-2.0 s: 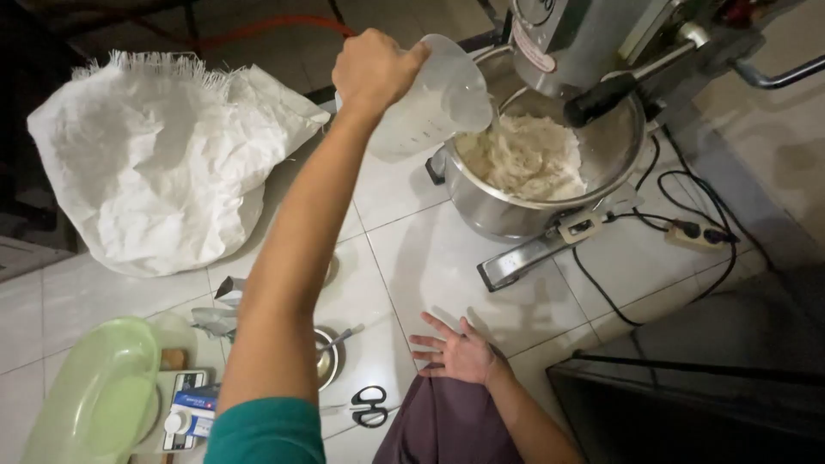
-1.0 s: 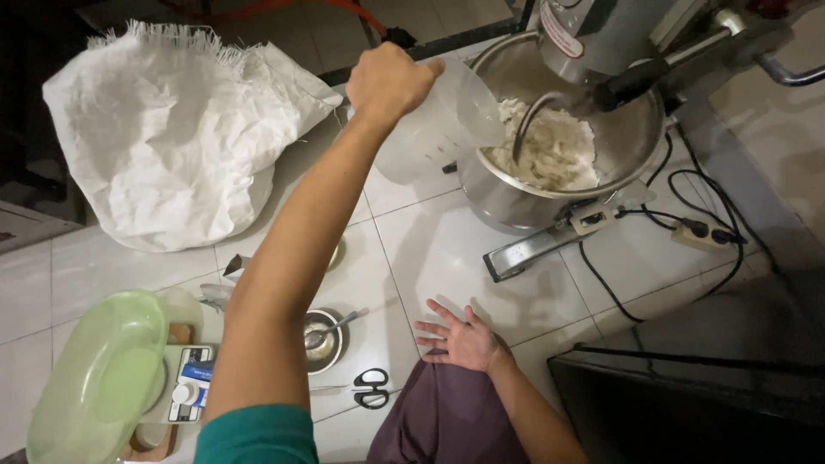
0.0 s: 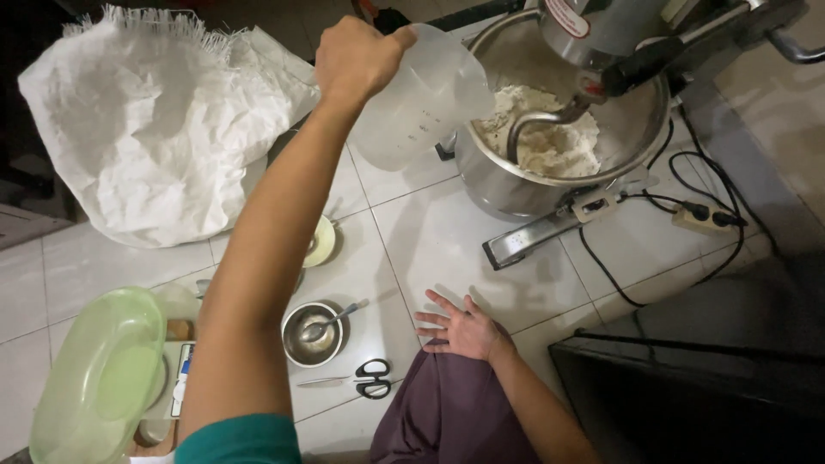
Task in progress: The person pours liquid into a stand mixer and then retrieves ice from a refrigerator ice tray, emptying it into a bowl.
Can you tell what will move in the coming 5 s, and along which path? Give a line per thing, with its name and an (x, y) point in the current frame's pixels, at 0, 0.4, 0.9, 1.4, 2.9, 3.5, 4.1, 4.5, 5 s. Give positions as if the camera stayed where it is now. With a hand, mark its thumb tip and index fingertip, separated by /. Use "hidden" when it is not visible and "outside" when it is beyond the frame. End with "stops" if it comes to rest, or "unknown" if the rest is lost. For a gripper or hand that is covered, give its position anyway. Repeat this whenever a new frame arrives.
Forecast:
clear plastic measuring jug: (420, 98) (412, 118) (439, 108) (427, 89) (384, 249) (384, 249) (384, 249) (384, 249) (431, 265)
left hand: (409, 36)/(385, 66) (407, 56)/(381, 91) (447, 40)/(413, 53) (396, 25)/(379, 74) (380, 309)/(369, 302) (370, 316)/(366, 310) (384, 292)/(370, 305) (408, 339)/(396, 320) (286, 431)/(290, 408)
right hand: (469, 296)/(427, 293) (469, 293)/(428, 293) (471, 295)/(430, 294) (472, 293)/(431, 292) (469, 290)/(431, 290) (472, 302)/(431, 292) (479, 296)/(474, 302) (399, 317)/(419, 294) (450, 305)/(455, 305)

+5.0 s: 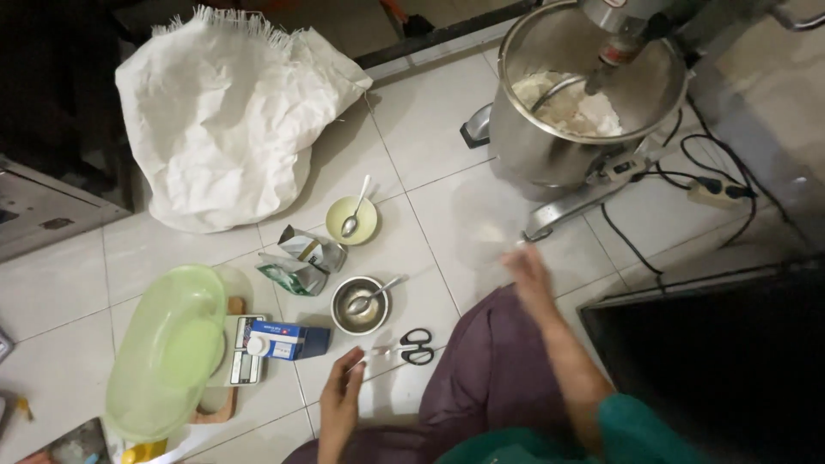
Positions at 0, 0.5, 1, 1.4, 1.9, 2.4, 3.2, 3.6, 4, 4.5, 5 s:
clear plastic measuring jug: (494, 219) (693, 132) (712, 96) (713, 109) (728, 106) (736, 106) (480, 219) (426, 229) stops
left hand: (360, 371)/(359, 353) (328, 405)/(327, 387) (327, 404)/(328, 389) (330, 404)/(330, 388) (332, 407)/(333, 391) (328, 405)/(331, 389) outside outside outside outside outside
right hand: (507, 261)/(510, 263) (670, 165)/(699, 177) (680, 108)/(707, 108) (684, 129)/(714, 132) (693, 118)/(732, 117) (712, 114)/(741, 124) (469, 249)/(476, 247) (448, 289)/(450, 285) (411, 299)/(412, 302) (276, 301)/(251, 297) (200, 414)/(188, 399)

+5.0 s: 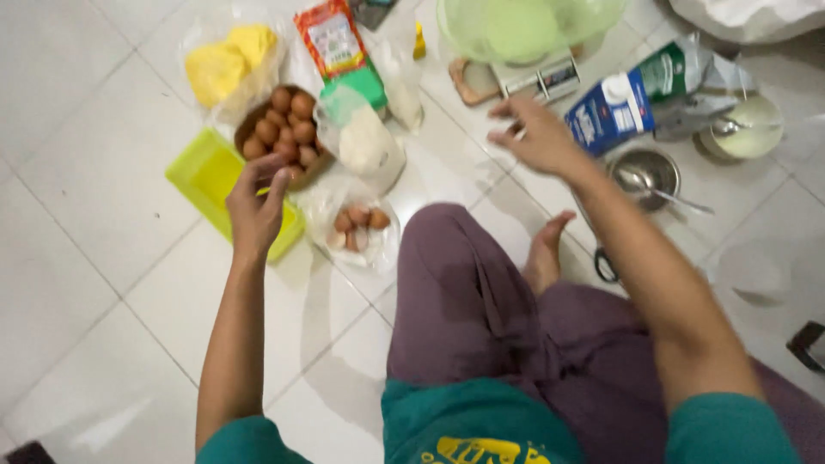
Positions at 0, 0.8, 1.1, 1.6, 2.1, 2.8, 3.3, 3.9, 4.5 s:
blue-handled knife: hidden (386, 21) outside (521, 68) (467, 138) (464, 146) (461, 155) (449, 156) (492, 132)
grey cutting board with sausages: (370, 10) (370, 10) (370, 10) (370, 10) outside outside outside outside outside
left hand: (286, 171)/(278, 160) (377, 28)/(379, 13) outside outside (376, 48)/(375, 28) (422, 8)/outside outside outside outside
right hand: (491, 137)/(496, 114) (466, 143)/(466, 135) (456, 165)/(468, 158) (482, 62)/(474, 79) (462, 122)/(469, 132) (459, 127)/(467, 134) (457, 138)/(464, 131) (451, 141)/(458, 131) (481, 132)/(482, 127)

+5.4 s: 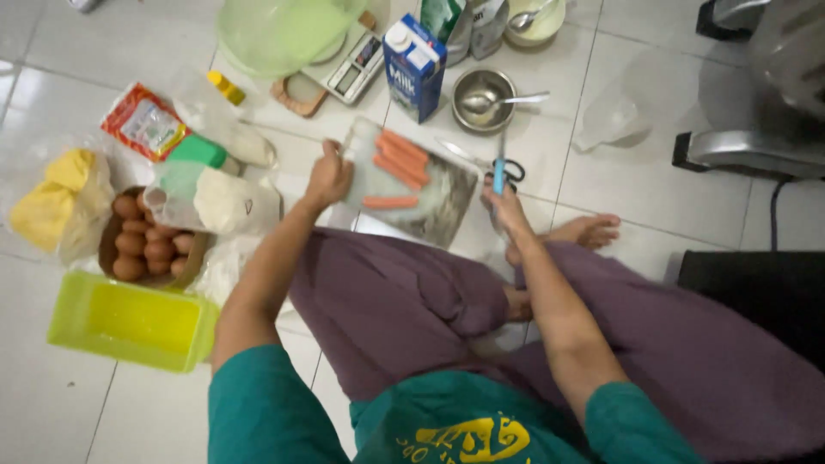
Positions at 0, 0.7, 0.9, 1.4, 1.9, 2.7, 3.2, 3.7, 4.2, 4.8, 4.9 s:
blue-handled knife: (499, 168) (487, 180) (481, 176) (495, 191) stops
grey cutting board with sausages: (407, 183) (420, 191) (422, 201) stops
blue milk carton: (414, 67) (414, 67) (414, 67) (425, 52) (429, 68) stops
red and green sausage packet: (147, 125) (147, 125) (147, 125) (147, 125) (147, 125) (164, 137) (156, 131) (81, 87) (331, 177) (342, 176) (341, 177)
left hand: (348, 161)/(336, 150) (382, 166)/(355, 140) (435, 121)/(375, 64) (453, 80)/(392, 51) (167, 38)/(102, 22) (180, 114)/(116, 103) (133, 94)/(105, 99) (61, 13)/(73, 13) (338, 139)/(322, 134) (338, 138)/(290, 144) (333, 152)/(295, 156)
right hand: (481, 188)/(487, 181) (491, 189)/(515, 172) (494, 165)/(507, 161) (493, 160)/(492, 153) (451, 174)/(452, 167) (442, 217)/(444, 210) (441, 221)/(443, 215) (430, 218)/(429, 209) (418, 246)/(432, 219) (454, 243)/(467, 224) (470, 233)/(479, 214)

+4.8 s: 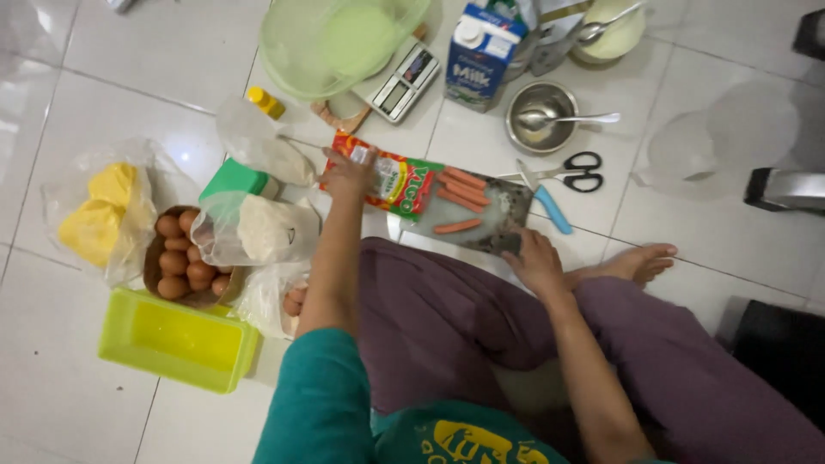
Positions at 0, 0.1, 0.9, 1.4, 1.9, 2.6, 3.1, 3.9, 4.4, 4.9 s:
red and green sausage packet: (383, 177) (381, 178) (389, 197) (389, 197) (389, 197) (370, 171) (368, 168) (349, 163) stops
left hand: (382, 140)/(332, 145) (376, 154)/(335, 157) (405, 223)/(386, 202) (314, 257)/(302, 244) (301, 340)/(292, 335) (411, 200)/(414, 186) (406, 201)/(402, 189) (421, 197)/(418, 203) (393, 189)/(415, 201) (407, 189)/(422, 174)
right hand: (503, 254)/(516, 234) (522, 246)/(532, 225) (615, 188)/(639, 166) (553, 241)/(560, 213) (496, 249)/(495, 232) (492, 257)/(504, 231) (492, 240)/(488, 216) (430, 203)/(427, 192) (399, 225)/(407, 193) (393, 241)/(389, 199)

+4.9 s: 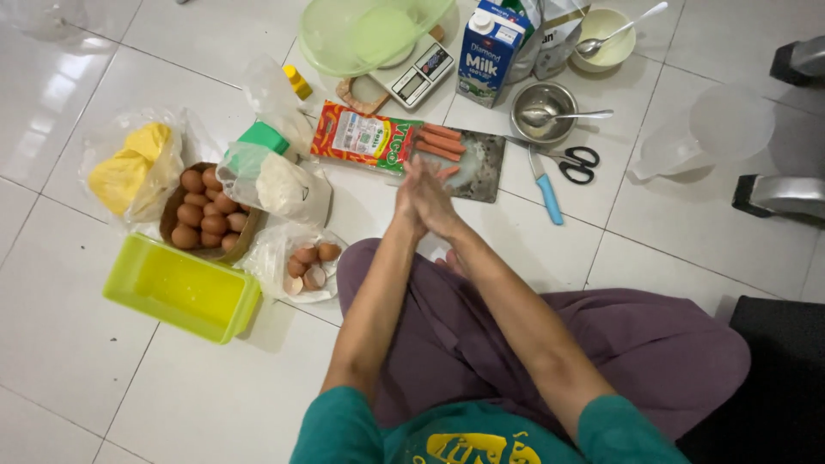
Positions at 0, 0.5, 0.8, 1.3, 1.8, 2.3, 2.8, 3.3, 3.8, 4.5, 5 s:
clear plastic measuring jug: (673, 142) (673, 142) (673, 142) (673, 142) (673, 142) (673, 142) (673, 142) (673, 142) (673, 142) (680, 116) outside
left hand: (409, 167)/(425, 159) (482, 197)/(462, 142) (418, 161)/(414, 129) (492, 212)/(490, 149) (463, 176)/(458, 133) (617, 263)/(632, 225) (548, 279)/(568, 254) (456, 221)/(466, 202) (611, 182)/(603, 166) (640, 126)/(622, 119) outside
right hand: (391, 203)/(392, 168) (461, 183)/(455, 136) (497, 168)/(419, 163) (478, 167)/(461, 166) (673, 269)/(636, 233) outside/(807, 330) (697, 267)/(688, 246) (621, 193)/(607, 174) (703, 220)/(666, 186) (676, 216)/(617, 191) (676, 219)/(614, 192)

